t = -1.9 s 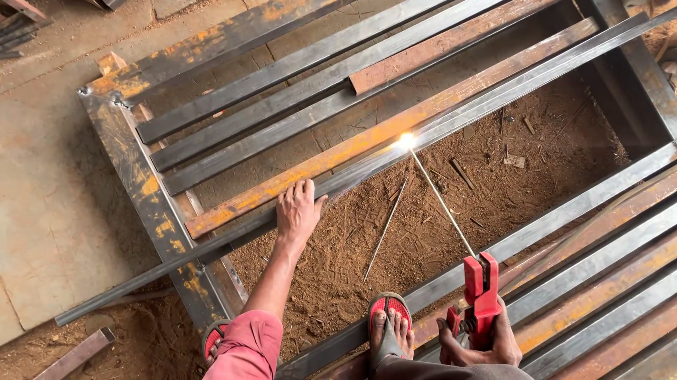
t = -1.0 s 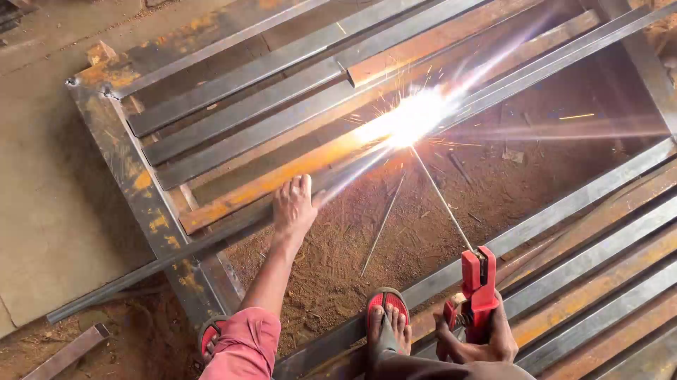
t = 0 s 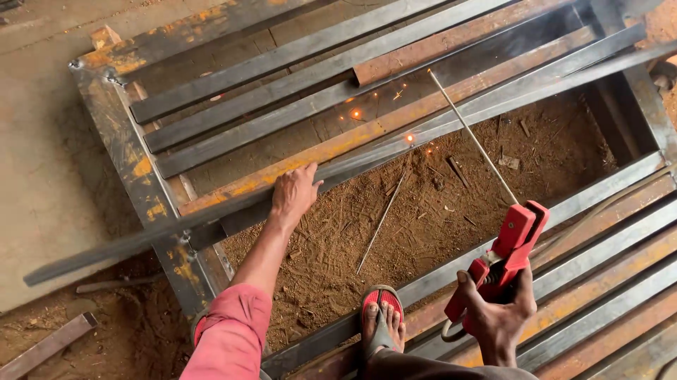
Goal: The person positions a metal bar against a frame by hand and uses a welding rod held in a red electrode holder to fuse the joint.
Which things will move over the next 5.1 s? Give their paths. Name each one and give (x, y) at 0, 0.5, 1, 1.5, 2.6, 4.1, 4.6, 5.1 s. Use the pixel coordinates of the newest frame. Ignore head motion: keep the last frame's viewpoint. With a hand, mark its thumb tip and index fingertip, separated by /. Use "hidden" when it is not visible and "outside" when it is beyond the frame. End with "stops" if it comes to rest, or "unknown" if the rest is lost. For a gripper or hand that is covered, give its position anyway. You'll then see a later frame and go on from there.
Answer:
red electrode holder with welding rod: (504, 264) (499, 272) (504, 271) (576, 197) (543, 224) (532, 217) stops
left hand: (321, 181)/(310, 171) (339, 195)/(312, 166) (339, 194)/(312, 167) (350, 186)/(322, 167) (353, 191)/(332, 167) stops
right hand: (464, 275)/(502, 252) (459, 284)/(500, 261) (465, 285)/(507, 261) (542, 251)/(601, 186) (517, 274)/(570, 210) (504, 268)/(544, 204) (502, 269)/(538, 209) (505, 263)/(545, 210)

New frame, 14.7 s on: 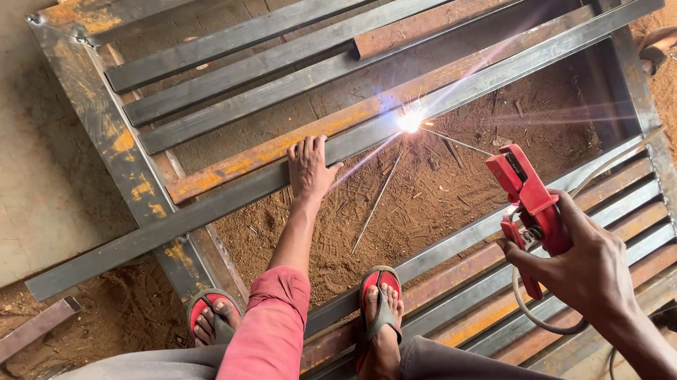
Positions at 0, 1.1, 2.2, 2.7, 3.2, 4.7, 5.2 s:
red electrode holder with welding rod: (531, 205) (543, 191) (549, 190) (546, 193) (548, 193) (544, 199) (545, 199)
left hand: (342, 167)/(321, 136) (342, 165)/(322, 139) (353, 162)/(318, 138) (354, 158)/(320, 135) (355, 157)/(335, 146) (356, 146)/(330, 136) (356, 146)/(331, 133)
right hand: (506, 252)/(543, 199) (510, 239)/(548, 200) (511, 235)/(550, 198) (512, 235)/(547, 202) (514, 237)/(550, 206) (509, 240)/(549, 213) (511, 240)/(552, 214)

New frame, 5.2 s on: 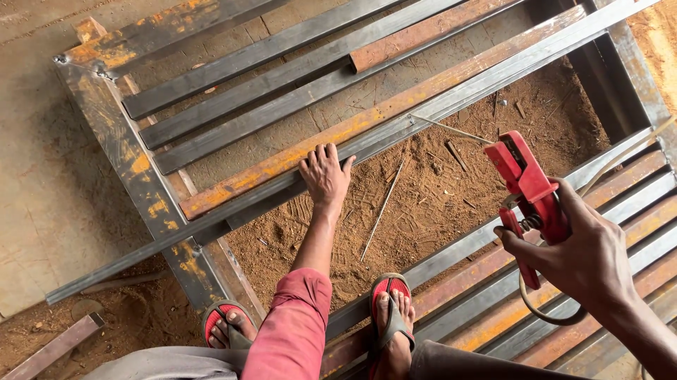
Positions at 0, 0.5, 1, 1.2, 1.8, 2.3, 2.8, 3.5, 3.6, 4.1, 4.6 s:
right hand: (502, 237)/(541, 209) (502, 237)/(539, 202) (499, 237)/(537, 207) (499, 237)/(537, 208) (505, 236)/(540, 207) (499, 236)/(534, 203) (505, 236)/(540, 202) (501, 235)/(538, 206) (501, 236)/(537, 206) (500, 237)/(534, 207) (511, 234)/(547, 191)

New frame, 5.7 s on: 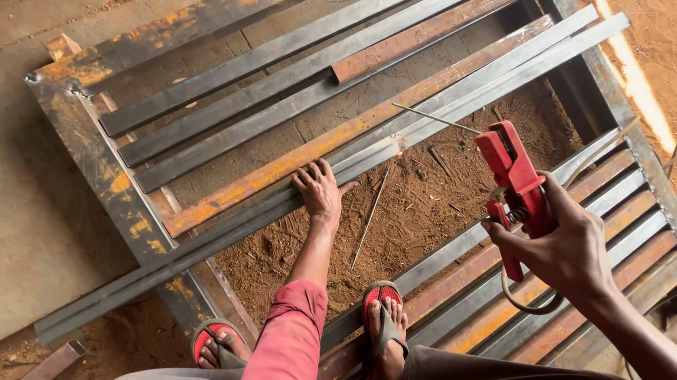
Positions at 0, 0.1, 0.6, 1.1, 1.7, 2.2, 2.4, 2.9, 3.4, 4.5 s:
red electrode holder with welding rod: (520, 186) (521, 184) (526, 183) (505, 191) (499, 189) (501, 189) (500, 189) (498, 188) (499, 187) (504, 187)
right hand: (493, 231)/(523, 187) (494, 231)/(525, 187) (498, 228)/(529, 190) (482, 229)/(516, 206) (478, 230)/(510, 205) (481, 229)/(513, 206) (478, 228)/(510, 203) (476, 228)/(507, 206) (479, 226)/(511, 198) (481, 227)/(514, 202)

